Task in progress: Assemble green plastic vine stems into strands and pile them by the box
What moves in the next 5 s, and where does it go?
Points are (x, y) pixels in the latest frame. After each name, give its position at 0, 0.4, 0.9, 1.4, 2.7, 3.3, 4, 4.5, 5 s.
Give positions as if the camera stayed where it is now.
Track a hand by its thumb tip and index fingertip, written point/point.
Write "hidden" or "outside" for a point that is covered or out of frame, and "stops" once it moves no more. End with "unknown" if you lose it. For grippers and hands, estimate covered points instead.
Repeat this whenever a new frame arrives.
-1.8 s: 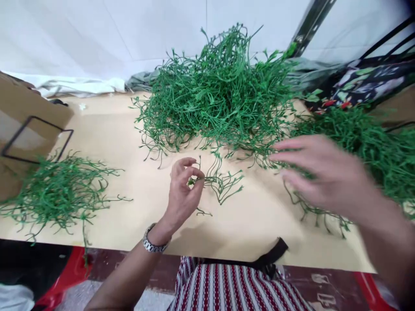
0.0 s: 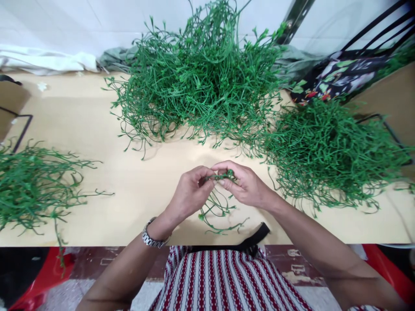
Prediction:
green plastic branched vine stem: (217, 192) (213, 194) (214, 195) (211, 199) (226, 203) (246, 212) (227, 205) (233, 203) (224, 193)
left hand: (216, 181)/(219, 182) (216, 178)/(219, 179) (216, 179)/(217, 182) (216, 178)/(213, 182) (231, 178)/(225, 187) (239, 176)/(235, 188) (217, 170)/(211, 176) (227, 163)/(223, 167) (226, 166)/(228, 166)
right hand: (221, 181)/(212, 171) (216, 180)/(205, 166) (213, 183)/(217, 190) (215, 186)/(221, 190) (227, 163)/(222, 159) (244, 132)/(236, 120) (377, 109)/outside (236, 183)/(225, 172) (218, 186)/(214, 160)

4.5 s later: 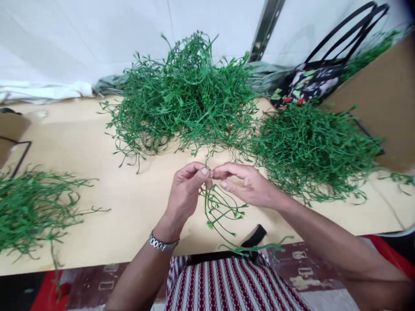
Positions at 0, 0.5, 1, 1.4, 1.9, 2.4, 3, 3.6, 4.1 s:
green plastic branched vine stem: (219, 206) (212, 198) (212, 191) (215, 198) (209, 198) (200, 199) (168, 169) (189, 184) (181, 193)
left hand: (211, 170)/(209, 174) (210, 173)/(212, 172) (208, 191)/(206, 191) (212, 194)/(209, 196) (211, 182)/(213, 184) (192, 166)/(195, 168) (158, 139)/(156, 146) (159, 154)/(164, 161) (148, 157)/(153, 165)
right hand: (221, 187)/(212, 178) (207, 192)/(202, 167) (212, 185)/(209, 178) (207, 206)/(200, 184) (204, 197)/(209, 202) (195, 189)/(204, 202) (202, 193)/(213, 205) (228, 165)/(232, 173) (227, 173)/(229, 174)

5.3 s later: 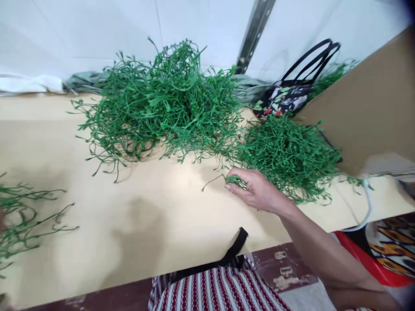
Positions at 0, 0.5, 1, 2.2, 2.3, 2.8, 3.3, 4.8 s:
green plastic branched vine stem: hidden hidden hidden (206, 199) (200, 199) (172, 218) (125, 239) hidden
large tangled heap of green vine stems: (162, 104) (162, 104) (162, 104) (162, 104) (162, 104) (162, 104) (162, 113) (147, 110)
right hand: (225, 186)/(225, 183) (300, 133)/(306, 137) unknown

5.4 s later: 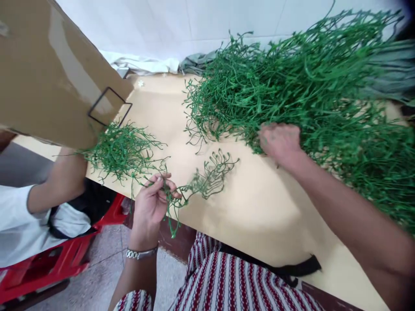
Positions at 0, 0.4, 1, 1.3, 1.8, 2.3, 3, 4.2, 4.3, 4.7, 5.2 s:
green plastic branched vine stem: (188, 186) (194, 189) (226, 189) (243, 192) (276, 211) (274, 211) (271, 213) (279, 209) (279, 211) (278, 208) (280, 203)
left hand: (163, 179)/(160, 179) (167, 179)/(167, 178) (184, 167)/(180, 154) (274, 213)/(280, 208) (289, 209)/(293, 209) (285, 201)/(283, 202) (291, 203)/(281, 201) (295, 199)/(288, 200) (297, 200)/(288, 200) (293, 197)/(288, 201) (289, 183)/(280, 186)
right hand: (267, 133)/(267, 131) (260, 156)/(258, 158) (281, 196)/(277, 200) (289, 212)/(279, 210) (278, 229)/(273, 185) (277, 207)/(274, 210) (280, 210)/(276, 212) (276, 204)/(283, 209) (279, 204)/(283, 209) (282, 194)/(276, 195) (296, 182)/(295, 182)

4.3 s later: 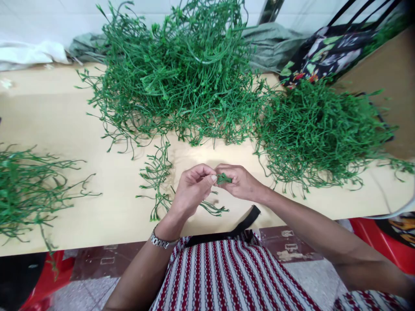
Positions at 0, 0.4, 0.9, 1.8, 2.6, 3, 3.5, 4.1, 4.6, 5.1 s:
green plastic branched vine stem: (214, 190) (216, 187) (208, 184) (209, 180) (211, 186) (199, 191) (196, 188) (196, 177) (203, 198) (199, 199)
left hand: (220, 176)/(216, 178) (219, 174)/(217, 179) (209, 164)/(205, 169) (202, 181)/(204, 176) (205, 184)/(211, 177) (205, 176)/(200, 177) (197, 157)/(193, 159) (192, 137)/(190, 142) (200, 164)/(199, 164) (204, 161)/(203, 162)
right hand: (216, 183)/(219, 186) (219, 172)/(216, 175) (224, 159)/(225, 158) (207, 191)/(208, 190) (208, 192)/(213, 197) (203, 200)/(209, 207) (195, 187)/(203, 198) (219, 184)/(222, 197) (341, 110)/(373, 89) (287, 138)/(280, 128)

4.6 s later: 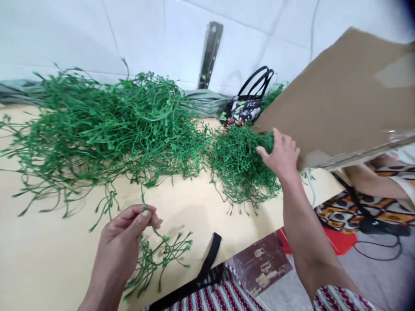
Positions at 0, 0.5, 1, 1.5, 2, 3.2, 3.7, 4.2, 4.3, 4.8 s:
green plastic branched vine stem: (156, 251) (149, 254) (164, 225) (139, 250) (146, 229) (141, 234) (160, 223) (154, 224) (142, 224) (153, 237)
left hand: (151, 211)/(152, 211) (154, 208)/(153, 210) (160, 231)/(162, 222) (152, 225)/(150, 233) (149, 235)/(147, 238) (146, 237)/(142, 235) (163, 233)/(160, 245) (151, 232)/(147, 242) (142, 232)/(137, 240) (151, 238)/(149, 245)
right hand: (256, 148)/(268, 135) (223, 174)/(219, 166) (154, 219)/(166, 225) (148, 266)/(141, 233) (156, 236)/(151, 216) (156, 233)/(153, 237) (159, 208)/(157, 203) (157, 207)/(146, 198) (155, 221)/(147, 209) (152, 235)/(152, 237)

